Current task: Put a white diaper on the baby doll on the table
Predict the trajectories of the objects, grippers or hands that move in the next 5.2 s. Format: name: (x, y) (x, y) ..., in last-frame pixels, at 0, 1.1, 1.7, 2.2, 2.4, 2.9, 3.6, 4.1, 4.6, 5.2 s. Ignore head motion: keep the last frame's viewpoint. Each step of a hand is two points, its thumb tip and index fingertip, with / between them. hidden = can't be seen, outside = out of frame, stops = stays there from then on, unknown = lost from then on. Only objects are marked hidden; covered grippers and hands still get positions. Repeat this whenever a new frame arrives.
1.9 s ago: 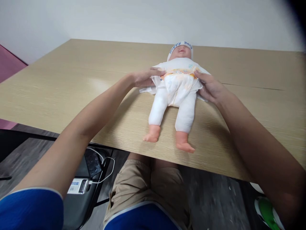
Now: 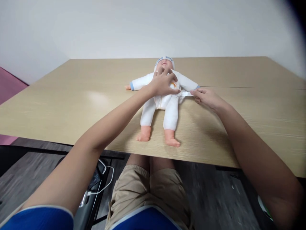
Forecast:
white diaper: (165, 98) (160, 94) (160, 100) (160, 98) (160, 99) (160, 100) (162, 98) (161, 97) (159, 95) (162, 96)
left hand: (178, 93)/(176, 82) (147, 85)/(144, 79) (141, 98)/(133, 98) (136, 89)/(134, 95) (136, 85)/(134, 93) (139, 80)/(136, 88) (157, 74)/(154, 83) (152, 87)/(148, 81) (147, 85)/(143, 81) (155, 110)/(153, 108)
right hand: (188, 89)/(195, 97) (172, 91)/(167, 83) (147, 85)/(154, 83) (149, 86)/(155, 83) (144, 84)/(147, 83) (139, 90)/(151, 93) (155, 82)/(158, 84) (157, 78)/(161, 83) (165, 77)/(159, 70) (168, 111)/(170, 109)

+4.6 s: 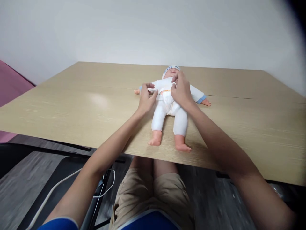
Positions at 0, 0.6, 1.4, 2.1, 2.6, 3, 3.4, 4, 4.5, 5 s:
left hand: (158, 91)/(154, 87) (165, 115)/(163, 113) (168, 113)/(164, 113) (166, 114)/(164, 112) (167, 114)/(162, 104) (167, 113)/(159, 103) (170, 111)/(163, 111) (169, 107)/(165, 106) (170, 109)/(167, 109) (171, 110)/(168, 109)
right hand: (174, 85)/(169, 78) (177, 117)/(178, 114) (172, 118)/(174, 113) (169, 119)/(174, 114) (171, 114)/(175, 112) (176, 112)/(181, 108) (174, 110)/(177, 111) stops

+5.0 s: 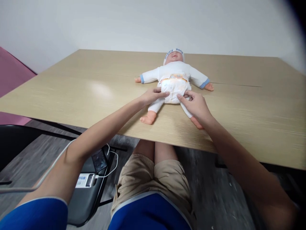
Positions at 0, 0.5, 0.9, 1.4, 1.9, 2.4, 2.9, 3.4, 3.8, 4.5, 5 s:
baby doll in white outfit: (174, 82) (174, 82) (174, 82) (174, 82) (174, 82) (174, 82) (175, 83) (182, 87) (209, 212) (172, 220) outside
white diaper: (174, 89) (173, 88) (173, 88) (173, 89) (174, 88) (175, 88) (176, 90) (176, 90) (176, 90) (176, 90) (182, 195)
left hand: (172, 94)/(169, 95) (172, 98)/(170, 95) (172, 95)/(169, 95) (172, 99)/(169, 95) (172, 99)/(168, 96) (166, 90)/(164, 91) (157, 82)/(156, 72) (161, 83)/(156, 75) (151, 214)/(152, 187) (138, 225)/(133, 203) outside/(174, 203)
right hand: (177, 94)/(179, 98) (177, 96)/(177, 96) (178, 95)/(178, 97) (174, 99)/(178, 100) (177, 97)/(178, 98) (185, 93)/(185, 96) (192, 83)/(200, 72) (198, 81)/(200, 79) (215, 165)/(207, 142) (181, 177)/(177, 172) (185, 189)/(181, 190)

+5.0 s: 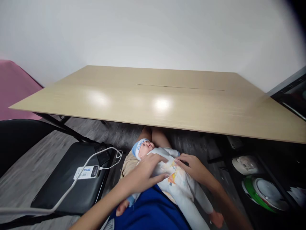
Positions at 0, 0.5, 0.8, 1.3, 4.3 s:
baby doll in white outfit: (170, 176) (170, 176) (170, 176) (170, 176) (155, 179)
white diaper: (178, 181) (178, 181) (179, 181) (171, 183) (176, 162)
left hand: (167, 178)/(167, 163) (177, 176)/(177, 166) (177, 173)/(174, 167) (162, 161)/(162, 162) (178, 211)/(174, 184)
right hand: (176, 159)/(174, 165) (177, 159)/(176, 164) (180, 151)/(176, 148) (170, 165)/(164, 162) (175, 163)/(177, 157)

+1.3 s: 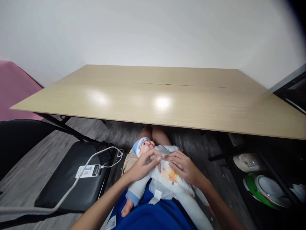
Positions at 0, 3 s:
baby doll in white outfit: (167, 176) (155, 178)
white diaper: (172, 181) (176, 161)
left hand: (162, 159)/(163, 161) (178, 210)/(174, 182)
right hand: (170, 163)/(165, 161) (176, 162)/(178, 156)

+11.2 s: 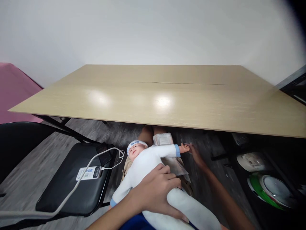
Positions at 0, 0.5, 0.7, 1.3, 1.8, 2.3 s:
baby doll in white outfit: (155, 184) (155, 184) (154, 184) (156, 192) (178, 186) (179, 138)
left hand: (190, 227)/(174, 193) (186, 224)/(175, 196) (187, 223)/(176, 194) (123, 190)/(125, 180) (142, 166)/(143, 149) (150, 124)/(152, 114)
right hand: (187, 140)/(183, 142) (166, 159)/(162, 148) (161, 156)/(158, 151) (167, 161)/(161, 149) (196, 149)/(192, 135) (204, 124)/(207, 121)

